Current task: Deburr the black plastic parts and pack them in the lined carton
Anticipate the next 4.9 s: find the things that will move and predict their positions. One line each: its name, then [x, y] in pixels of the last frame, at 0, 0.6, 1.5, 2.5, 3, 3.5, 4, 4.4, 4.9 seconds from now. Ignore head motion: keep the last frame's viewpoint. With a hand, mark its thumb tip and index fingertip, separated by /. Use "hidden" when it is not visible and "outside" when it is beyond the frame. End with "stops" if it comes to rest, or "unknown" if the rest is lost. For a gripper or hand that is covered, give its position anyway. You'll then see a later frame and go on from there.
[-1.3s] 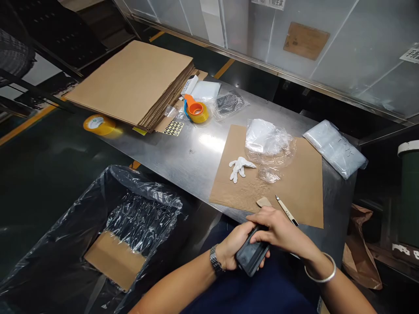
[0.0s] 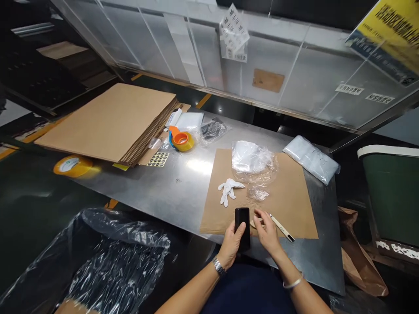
black plastic housing: [242, 229] [243, 211] [243, 211] [243, 211] [243, 211] [243, 211] [238, 226] [239, 225] [235, 221]
small clear plastic bag: hidden [257, 164] [248, 191] [238, 199] [240, 200] [231, 208] [236, 209] [236, 214] [234, 214]
left hand: [245, 222]/[247, 220] [239, 211]/[236, 202] [243, 182]/[246, 180] [234, 195]/[235, 195] [237, 206]/[238, 204] [223, 206]/[227, 202] [228, 209]/[231, 209] [228, 216]/[233, 213] [234, 221]/[239, 219]
right hand: [255, 216]/[254, 209] [254, 162]/[256, 160] [250, 194]/[247, 189] [249, 204]/[253, 208] [245, 206]/[247, 210] [247, 212]/[247, 213] [239, 226]/[241, 234] [241, 224]/[242, 226] [240, 219]/[242, 220]

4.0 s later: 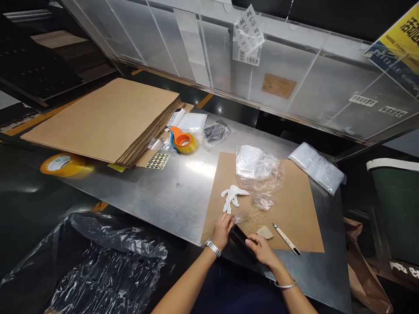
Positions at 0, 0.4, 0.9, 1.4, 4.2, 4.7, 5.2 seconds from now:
black plastic housing: hidden hidden hidden hidden outside outside [408, 254]
small clear plastic bag: [241, 220] [241, 225] [239, 225] [244, 232] hidden hidden hidden
left hand: [232, 220]/[236, 219] [233, 227]/[238, 224] [240, 234]/[244, 232] [242, 235]/[245, 237] unknown
right hand: [246, 241]/[247, 249] [245, 235]/[245, 237] [244, 231]/[246, 231] [247, 234]/[247, 237] unknown

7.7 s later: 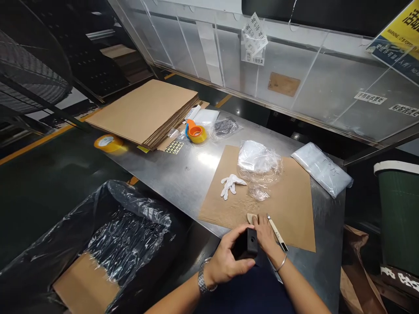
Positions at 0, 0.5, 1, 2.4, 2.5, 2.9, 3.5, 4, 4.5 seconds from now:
black plastic housing: [246, 244] [244, 248] [242, 254] [239, 238] [240, 239] [244, 246] [231, 232] [241, 237] [250, 258]
beige wedge-shaped pad: [252, 218] [259, 264] [260, 254] [242, 274] [245, 272] [255, 263] [251, 254] [255, 220] [255, 221]
left hand: [253, 265]/[254, 230] [252, 267]/[258, 234] [251, 270]/[263, 257] [248, 221]/[246, 231] [248, 221]/[247, 229] [233, 217]/[251, 213] [228, 211]/[235, 202] [249, 249]/[240, 215] [252, 276]/[251, 234]
right hand: [255, 225]/[252, 219] [272, 270]/[261, 238] [265, 265]/[257, 235] [246, 291]/[240, 266] unknown

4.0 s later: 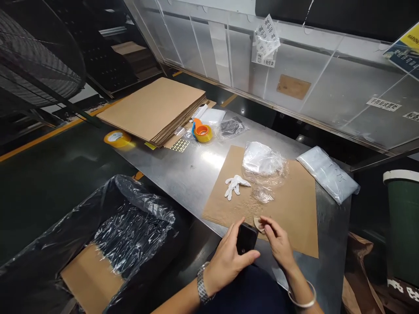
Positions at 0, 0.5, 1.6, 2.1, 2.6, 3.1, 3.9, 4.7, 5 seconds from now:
black plastic housing: [246, 240] [256, 262] [239, 235] [235, 225] [230, 224] [229, 222] [227, 224] [224, 224] [218, 225]
cream utility knife: [283, 236] [283, 236] [276, 230] [270, 253] [244, 266] [243, 265] [242, 264] [239, 265] [236, 263]
left hand: [255, 254]/[246, 218] [258, 281]/[257, 238] [235, 216]/[251, 227] [226, 210]/[243, 214] [217, 210]/[236, 209] [216, 210]/[235, 209] [210, 215]/[221, 199] [207, 216]/[218, 198] [201, 218]/[208, 199]
right hand: [264, 228]/[259, 220] [268, 262]/[262, 251] [273, 228]/[276, 233] [271, 256]/[267, 265] [245, 268]/[245, 291] [244, 269]/[248, 291] [240, 270]/[242, 292] [243, 272]/[245, 293] [239, 268]/[237, 290]

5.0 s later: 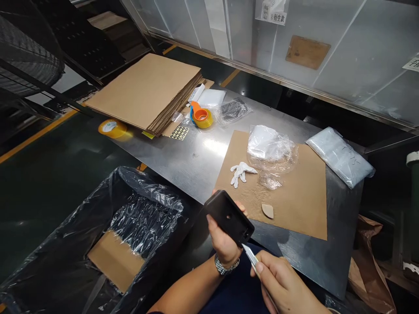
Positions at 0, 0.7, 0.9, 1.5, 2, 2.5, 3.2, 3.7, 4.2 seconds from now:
black plastic housing: [229, 218] [218, 223] [217, 225] [220, 220] [234, 215] [251, 226] [256, 227] [246, 218] [245, 221]
cream utility knife: [253, 261] [247, 260] [246, 262] [247, 259] [261, 247] [264, 266] [273, 255] [277, 252] [272, 259]
left hand: [209, 211]/[215, 190] [193, 223]/[199, 197] [192, 228]/[196, 198] [197, 219]/[205, 196] [222, 201]/[239, 202] [243, 206]/[261, 221] [249, 206]/[266, 222] [236, 200]/[253, 208] [234, 201]/[253, 208]
right hand: [254, 261]/[254, 282] [265, 272]/[253, 255] [263, 274]/[251, 257] [265, 271]/[253, 252] [276, 259]/[263, 241] [256, 261]/[246, 259] [260, 258]/[262, 264] [284, 258]/[275, 248] [278, 265]/[271, 248]

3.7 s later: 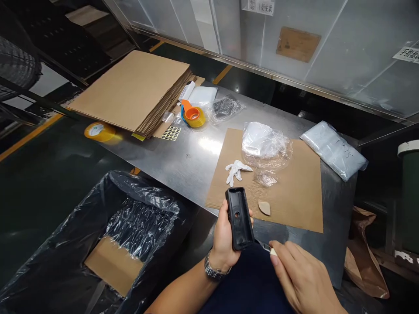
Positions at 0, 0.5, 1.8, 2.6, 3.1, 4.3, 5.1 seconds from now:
black plastic housing: [240, 218] [238, 221] [241, 223] [242, 222] [239, 220] [255, 234] [261, 257]
cream utility knife: [271, 251] [266, 258] [266, 255] [264, 253] [283, 279] [285, 213] [285, 213]
left hand: [229, 200]/[247, 207] [227, 202]/[247, 207] [231, 202]/[249, 213] [232, 204]/[250, 214] [227, 203]/[246, 210] [252, 212]/[260, 226] [266, 223]/[273, 230]
right hand: [278, 257]/[269, 246] [272, 265]/[266, 247] [271, 259]/[277, 272] [265, 256]/[273, 267] [265, 244]/[261, 270] [261, 238]/[265, 243] [255, 249]/[253, 246]

